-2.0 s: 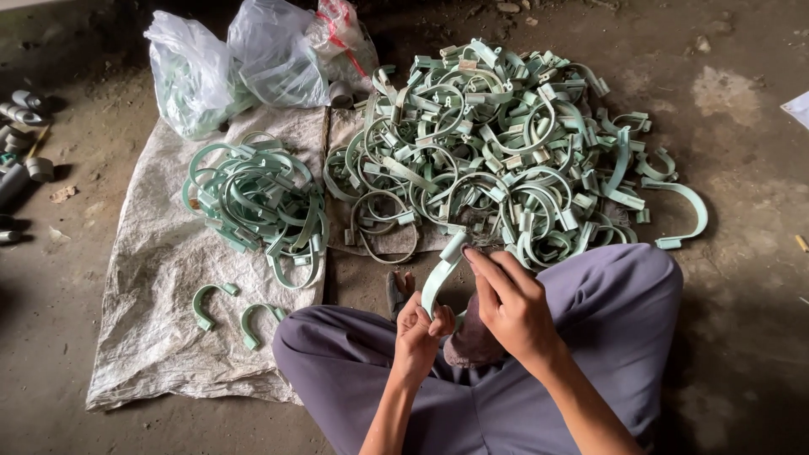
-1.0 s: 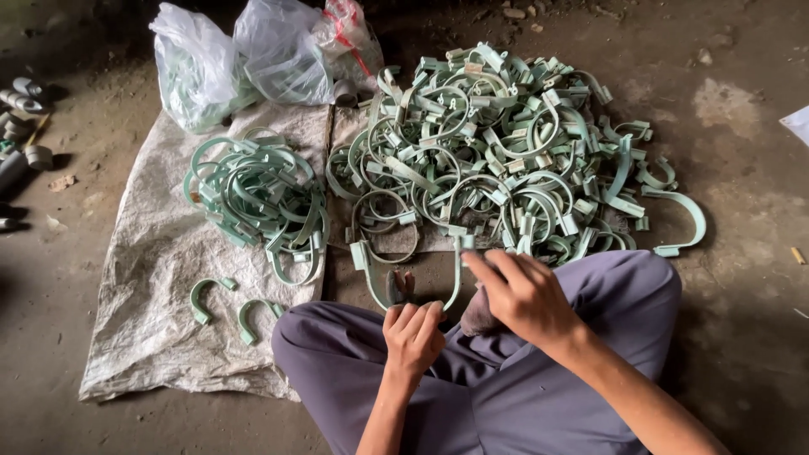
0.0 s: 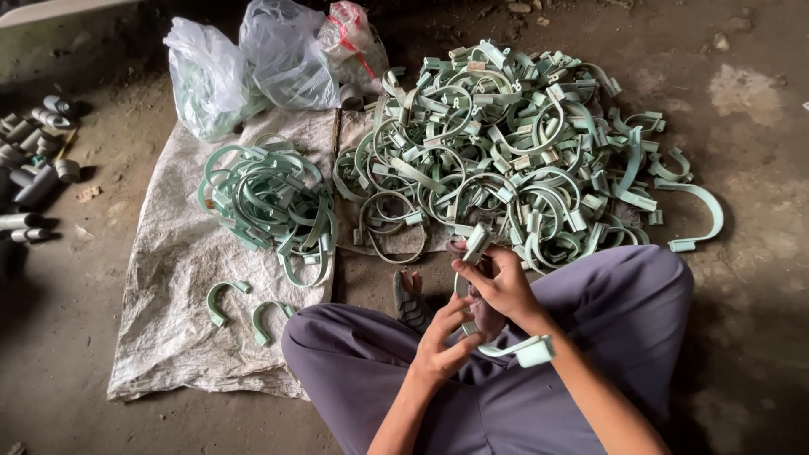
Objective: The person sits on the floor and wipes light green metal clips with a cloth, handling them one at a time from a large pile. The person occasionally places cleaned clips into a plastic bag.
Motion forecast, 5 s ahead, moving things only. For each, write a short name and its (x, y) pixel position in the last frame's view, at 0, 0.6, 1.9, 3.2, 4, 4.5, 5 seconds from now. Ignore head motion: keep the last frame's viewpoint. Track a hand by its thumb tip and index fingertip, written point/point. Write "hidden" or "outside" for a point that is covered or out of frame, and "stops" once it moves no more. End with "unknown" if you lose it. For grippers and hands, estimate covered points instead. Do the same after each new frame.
light green U-shaped clip: (470, 331) (461, 291) (430, 278) (444, 282) (428, 285) (430, 293) (429, 299)
mauve wiping cloth: (485, 303) (489, 297) (471, 310) (467, 286) (455, 312) (461, 293) (481, 273)
left hand: (480, 337)/(479, 335) (405, 300)/(437, 291) (412, 295)/(424, 321) (430, 301)/(439, 322) (398, 340)/(429, 336) (402, 326)/(428, 327) (390, 333)/(417, 334)
right hand: (457, 265)/(457, 246) (465, 250)/(475, 250) (442, 309)/(420, 293) (467, 255)/(449, 248) (445, 296)/(421, 292) (467, 245)/(436, 237) (482, 234)/(458, 227)

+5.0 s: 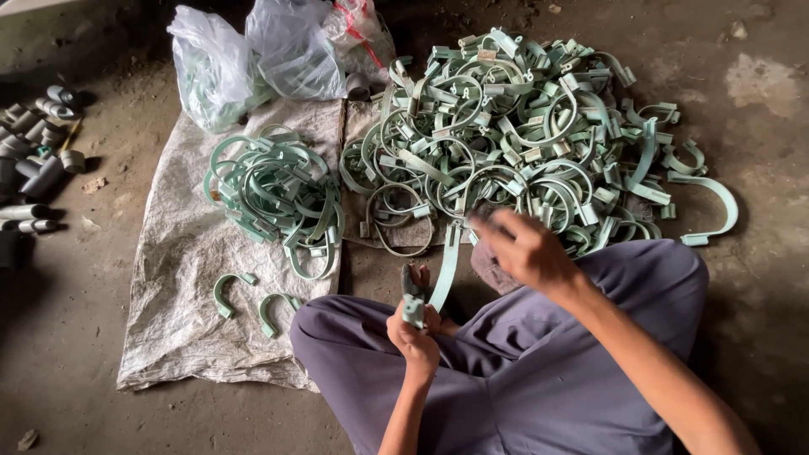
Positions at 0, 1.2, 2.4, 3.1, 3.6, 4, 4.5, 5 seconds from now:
light green U-shaped clip: (439, 291) (424, 305) (407, 309) (430, 292) (429, 294) (429, 294) (434, 282) (439, 279)
mauve wiping cloth: (493, 265) (485, 301) (469, 289) (472, 305) (476, 311) (483, 300) (458, 315) (469, 317)
left hand: (400, 325)/(426, 326) (459, 300)/(445, 307) (448, 299)/(438, 301) (415, 284)/(421, 306) (415, 280)/(421, 305) (417, 283)/(422, 309) (450, 309)/(457, 286) (450, 313)/(445, 321)
right hand: (493, 226)/(471, 218) (486, 267)/(485, 236) (472, 275)/(446, 276) (467, 281)/(443, 270) (462, 270)/(441, 264) (481, 245)/(461, 237) (457, 288)/(433, 288) (481, 309)/(443, 310)

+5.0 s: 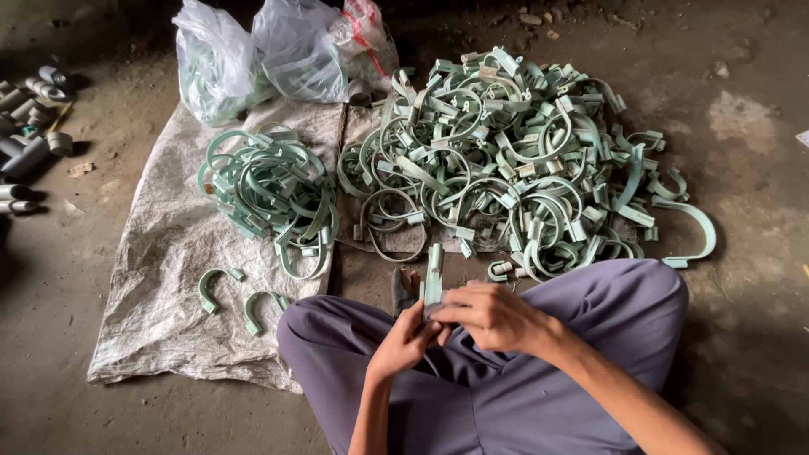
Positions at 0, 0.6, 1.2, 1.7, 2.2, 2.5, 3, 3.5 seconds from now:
light green U-shaped clip: (432, 286) (444, 296) (449, 309) (434, 327) (431, 319) (431, 310) (376, 242) (228, 111)
mauve wiping cloth: (460, 324) (476, 286) (482, 284) (472, 313) (490, 281) (446, 275) (434, 272) (302, 219)
left hand: (442, 320)/(436, 328) (453, 318)/(462, 316) (461, 333)/(458, 340) (419, 310)/(423, 333) (425, 310)/(424, 338) (432, 302)/(438, 324) (329, 275)/(337, 268) (395, 263)/(400, 268)
right hand: (472, 317)/(435, 316) (483, 255)/(449, 250) (492, 257)/(468, 249) (497, 279)/(461, 278) (511, 238)/(487, 224) (452, 302)/(441, 292) (414, 253)/(408, 238) (273, 148)/(293, 156)

